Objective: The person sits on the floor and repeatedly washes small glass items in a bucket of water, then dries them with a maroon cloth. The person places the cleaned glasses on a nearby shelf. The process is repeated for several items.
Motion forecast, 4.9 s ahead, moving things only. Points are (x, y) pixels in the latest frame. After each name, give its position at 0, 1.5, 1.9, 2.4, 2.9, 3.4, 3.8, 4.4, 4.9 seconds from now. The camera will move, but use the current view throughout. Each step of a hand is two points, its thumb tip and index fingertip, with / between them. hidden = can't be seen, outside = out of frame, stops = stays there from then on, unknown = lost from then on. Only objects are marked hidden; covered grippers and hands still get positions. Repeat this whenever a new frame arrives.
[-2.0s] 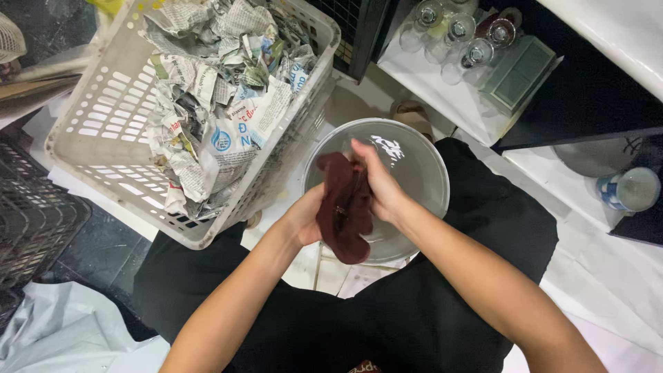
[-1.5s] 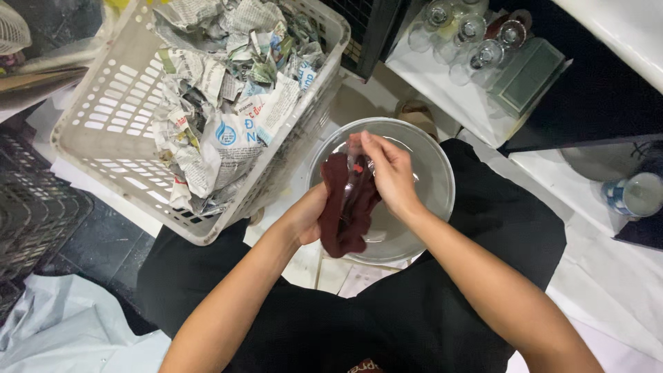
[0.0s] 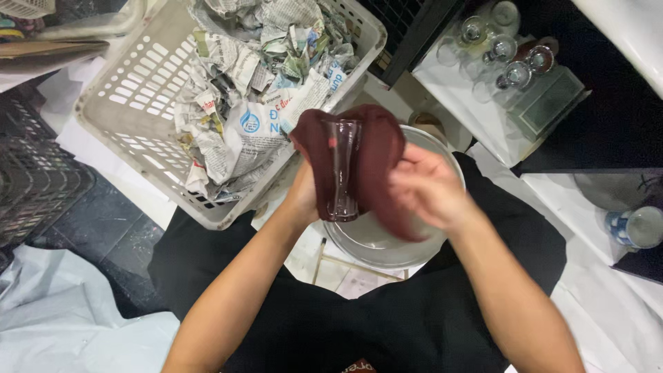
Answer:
clear drinking glass: (343, 169) (343, 183) (327, 136) (344, 151) (340, 156) (338, 166) (364, 165) hidden hidden
maroon cloth: (363, 161) (348, 157) (333, 157) (344, 161) (324, 147) (330, 159) (348, 169) (344, 160) (350, 163)
left hand: (324, 138)/(350, 140) (335, 141)/(346, 131) (317, 141)/(329, 131) (350, 187)/(337, 137) (315, 158)/(297, 118) (313, 151)/(311, 138) (364, 197)/(354, 163) (320, 132)/(341, 137) (361, 182)/(354, 149)
right hand: (393, 171)/(378, 147) (356, 185)/(376, 136) (341, 192)/(358, 143) (387, 152)/(359, 161) (366, 171)/(364, 154) (348, 192)/(374, 163) (387, 144)/(362, 153) (359, 194)/(372, 165) (396, 146)/(380, 153)

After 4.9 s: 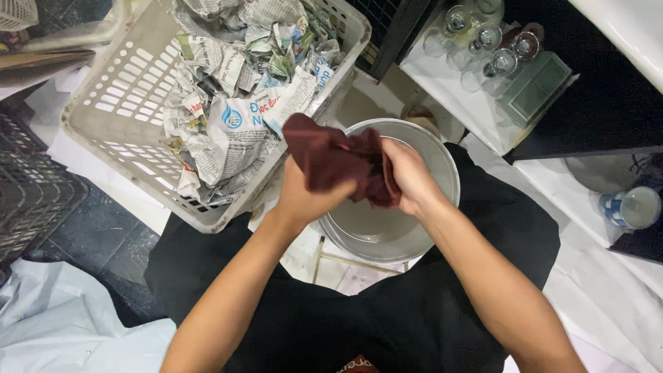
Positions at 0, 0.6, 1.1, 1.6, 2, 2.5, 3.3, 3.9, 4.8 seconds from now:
clear drinking glass: hidden hidden (335, 148) (323, 145) (364, 139) (364, 166) (384, 175) (375, 167) (356, 154)
maroon cloth: (337, 160) (334, 152) (330, 154) (301, 138) (273, 128) (321, 177) (348, 194) (339, 175) (318, 154)
left hand: (348, 178)/(340, 145) (305, 140)/(312, 131) (332, 172)/(311, 130) (291, 144)/(292, 120) (265, 135)/(274, 117) (325, 205)/(342, 151) (363, 218)/(373, 199) (339, 177)/(347, 157) (332, 166)/(332, 151)
right hand: (382, 140)/(367, 148) (362, 163)/(369, 145) (385, 136)/(372, 140) (343, 189)/(358, 144) (391, 173)/(405, 130) (387, 190)/(388, 148) (406, 149)/(406, 155) (388, 157)/(395, 144) (372, 172)/(371, 143)

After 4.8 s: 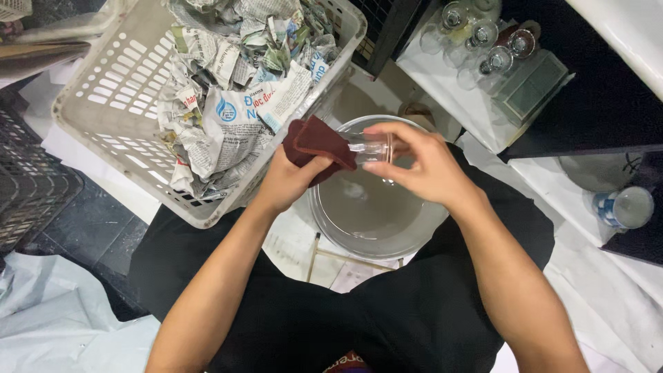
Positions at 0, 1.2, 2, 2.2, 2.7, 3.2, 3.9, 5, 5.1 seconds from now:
clear drinking glass: (354, 147) (354, 149) (357, 142) (367, 143) (395, 126) (392, 126) (378, 128) (354, 165) (351, 165)
maroon cloth: (316, 146) (320, 145) (313, 150) (301, 136) (313, 139) (310, 137) (270, 140) (329, 153) (329, 155)
left hand: (330, 159)/(330, 143) (332, 165)/(320, 113) (268, 116)/(321, 114) (257, 122)/(306, 103) (302, 165)/(321, 133) (306, 165)/(310, 146) (274, 168)/(224, 116) (329, 168)/(348, 165) (320, 156)/(341, 160)
right hand: (370, 165)/(370, 136) (361, 174)/(356, 171) (368, 164)/(370, 120) (370, 165)/(378, 120) (394, 131)/(379, 137) (382, 138)/(377, 141) (385, 133)/(361, 145) (357, 188)/(367, 149) (356, 186)/(367, 144)

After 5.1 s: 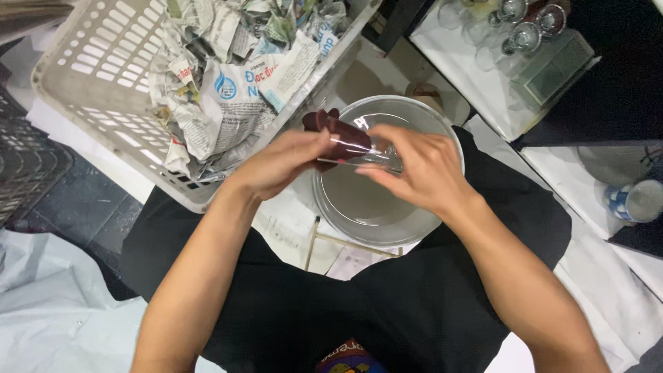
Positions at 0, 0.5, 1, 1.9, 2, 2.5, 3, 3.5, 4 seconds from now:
clear drinking glass: (357, 147) (366, 132) (369, 119) (399, 88) (408, 93) (355, 142) (331, 128) (311, 120) (306, 118)
maroon cloth: (334, 136) (326, 120) (332, 106) (340, 108) (334, 118) (318, 140) (314, 124) (291, 116) (290, 116)
left hand: (325, 136)/(347, 141) (257, 81)/(329, 91) (261, 84)/(334, 75) (293, 125)/(336, 81) (301, 129)/(335, 90) (346, 152)/(343, 82) (325, 126)/(328, 81) (291, 112)/(299, 66) (289, 102)/(297, 68)
right hand: (362, 170)/(376, 124) (356, 160)/(378, 95) (355, 144)/(382, 84) (431, 91)/(391, 94) (437, 96)/(394, 96) (388, 135)/(349, 153) (337, 163)/(362, 123) (358, 142)/(333, 156) (355, 145)/(335, 148)

